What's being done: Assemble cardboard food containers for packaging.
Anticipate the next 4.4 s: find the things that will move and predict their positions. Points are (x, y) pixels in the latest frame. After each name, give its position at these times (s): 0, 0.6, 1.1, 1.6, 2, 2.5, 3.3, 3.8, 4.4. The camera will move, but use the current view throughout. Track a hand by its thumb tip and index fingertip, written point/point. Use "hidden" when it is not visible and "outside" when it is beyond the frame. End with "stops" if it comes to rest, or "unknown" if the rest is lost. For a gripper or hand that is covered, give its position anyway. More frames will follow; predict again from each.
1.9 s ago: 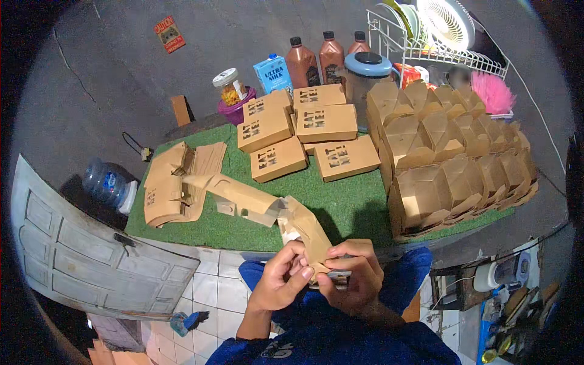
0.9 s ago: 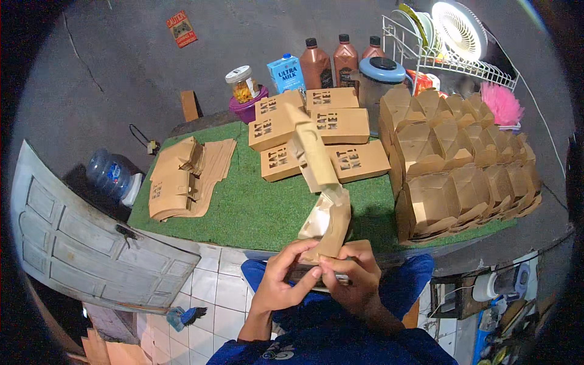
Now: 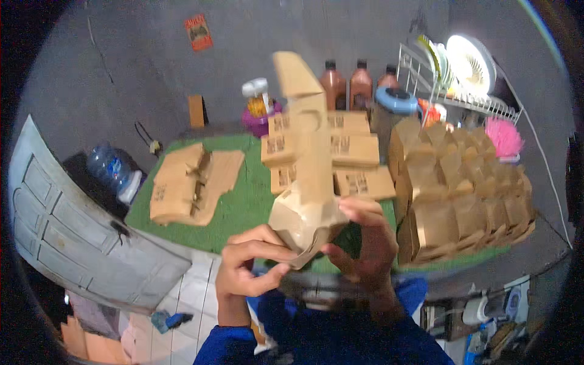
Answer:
brown cardboard clamshell food box: (308, 187) (293, 104) (285, 108) (270, 122) (274, 128) (266, 142) (284, 136) (308, 104) (283, 91)
left hand: (290, 269)/(291, 256) (300, 167)/(292, 130) (304, 168)/(303, 129) (305, 171)/(293, 136) (303, 182)/(277, 131) (303, 190)/(271, 116) (299, 252)/(299, 112) (298, 139)/(283, 104) (296, 139)/(271, 101)
right hand: (319, 246)/(342, 210) (339, 136)/(334, 123) (327, 141)/(324, 131) (322, 140)/(341, 134) (328, 151)/(336, 127) (321, 153)/(327, 126) (354, 176)/(368, 83) (378, 124)/(381, 72) (341, 135)/(367, 73)

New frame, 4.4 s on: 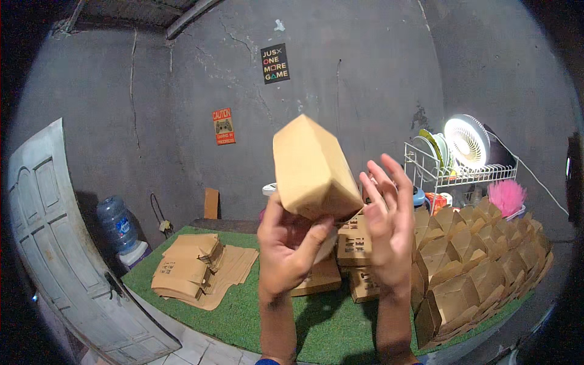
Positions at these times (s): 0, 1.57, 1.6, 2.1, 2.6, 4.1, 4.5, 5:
brown cardboard clamshell food box: (315, 178) (342, 223) (340, 222) (334, 231) (341, 230) (340, 239) (336, 248) (340, 257)
left hand: (324, 221)/(304, 186) (287, 207)/(279, 212) (290, 206)/(282, 210) (293, 209)/(284, 209) (297, 212)/(296, 208) (277, 204)/(265, 176) (272, 208)/(266, 183) (266, 207)/(270, 193)
right hand: (364, 213)/(382, 162) (417, 186)/(388, 183) (419, 190)/(388, 183) (391, 200)/(388, 211) (409, 194)/(397, 213) (394, 207)/(401, 173) (405, 209)/(402, 173) (404, 204)/(397, 185)

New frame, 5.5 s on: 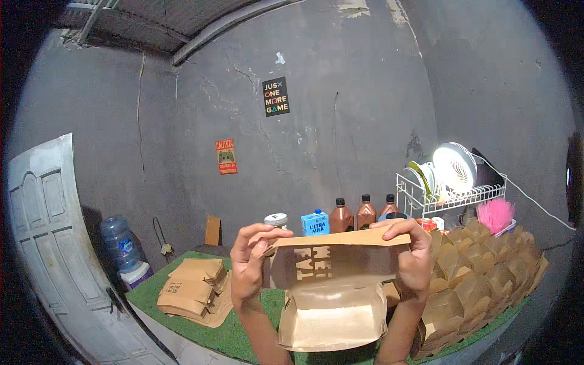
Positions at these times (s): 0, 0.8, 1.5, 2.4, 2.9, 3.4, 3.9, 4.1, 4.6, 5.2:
brown cardboard clamshell food box: (334, 285) (335, 280) (311, 277) (313, 218) (296, 222) (286, 223) (318, 247) (321, 243) (326, 267) (327, 268)
left hand: (265, 242)/(272, 232) (272, 249)/(279, 247) (301, 260)/(287, 238) (345, 264)/(329, 245) (339, 257)/(332, 245) (340, 257)/(322, 227) (313, 242)/(304, 229) (316, 242)/(311, 235) (327, 249)/(323, 244) (330, 250)/(328, 243)
right hand: (390, 238)/(385, 233) (394, 242)/(385, 230) (341, 254)/(339, 245) (364, 227)/(365, 223) (350, 238)/(348, 232) (345, 241)/(349, 228) (343, 244)/(344, 245) (345, 239)/(347, 243) (345, 239)/(352, 238) (345, 238)/(351, 239)

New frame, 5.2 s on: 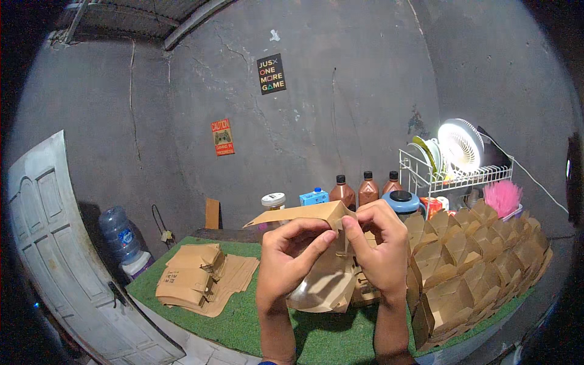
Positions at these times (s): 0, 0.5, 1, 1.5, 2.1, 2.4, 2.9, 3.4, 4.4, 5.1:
brown cardboard clamshell food box: (327, 255) (336, 254) (318, 238) (321, 237) (336, 239) (336, 242) (320, 235) (337, 250) (340, 226) (341, 227)
left hand: (330, 235)/(328, 227) (342, 227)/(339, 222) (332, 226)/(326, 211) (321, 225)/(322, 216) (338, 242)/(329, 213) (273, 226)/(256, 219) (267, 208)/(265, 198) (323, 233)/(330, 210) (307, 213)/(304, 205) (316, 220)/(314, 209)
right hand: (346, 221)/(354, 222) (353, 216)/(361, 218) (344, 226)/(345, 210) (338, 227)/(342, 210) (378, 209)/(388, 205) (398, 204)/(407, 206) (376, 204)/(384, 201) (373, 194)/(348, 204) (357, 210)/(353, 200) (360, 211)/(356, 201)

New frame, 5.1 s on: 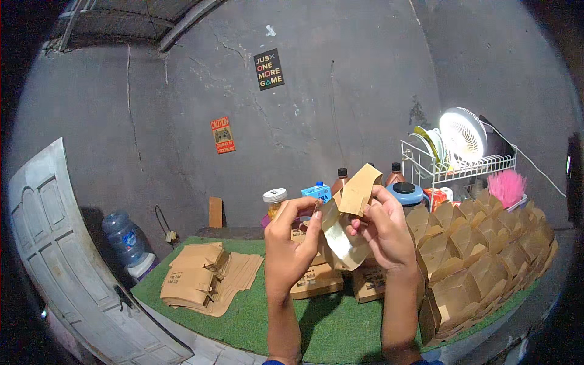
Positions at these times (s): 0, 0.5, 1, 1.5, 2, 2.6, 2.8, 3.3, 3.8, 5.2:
brown cardboard clamshell food box: (344, 222) (358, 205) (353, 204) (354, 205) (339, 192) (338, 217) (343, 225) (352, 241) (348, 234) (354, 235)
left hand: (318, 215)/(315, 204) (341, 223)/(336, 198) (340, 226)/(345, 206) (328, 216)/(314, 188) (329, 228)/(313, 199) (310, 215)/(309, 207) (302, 209)/(305, 203) (319, 213)/(319, 205) (323, 214)/(322, 197) (349, 231)/(343, 192)
right hand: (363, 204)/(358, 194) (352, 207)/(352, 195) (352, 206)/(349, 196) (340, 218)/(337, 208) (335, 220)/(332, 211) (343, 213)/(344, 213) (342, 213)/(347, 216) (362, 192)/(354, 191) (363, 194)/(364, 191) (349, 204)/(351, 190)

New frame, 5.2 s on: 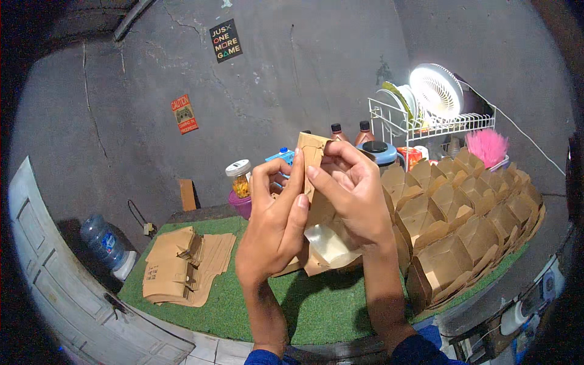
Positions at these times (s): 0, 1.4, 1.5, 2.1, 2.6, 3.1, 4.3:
brown cardboard clamshell food box: (319, 205) (301, 203) (310, 202) (307, 197) (308, 195) (308, 196) (302, 202)
left hand: (313, 201)/(301, 156) (272, 191)/(271, 157) (281, 184)/(275, 155) (278, 180)/(273, 161) (279, 180)/(273, 162) (279, 178)/(269, 165) (277, 177)/(266, 159)
right hand: (309, 170)/(311, 152) (298, 178)/(295, 160) (299, 178)/(297, 161) (294, 183)/(294, 164) (293, 184)/(294, 165) (292, 184)/(294, 165) (288, 189)/(288, 159)

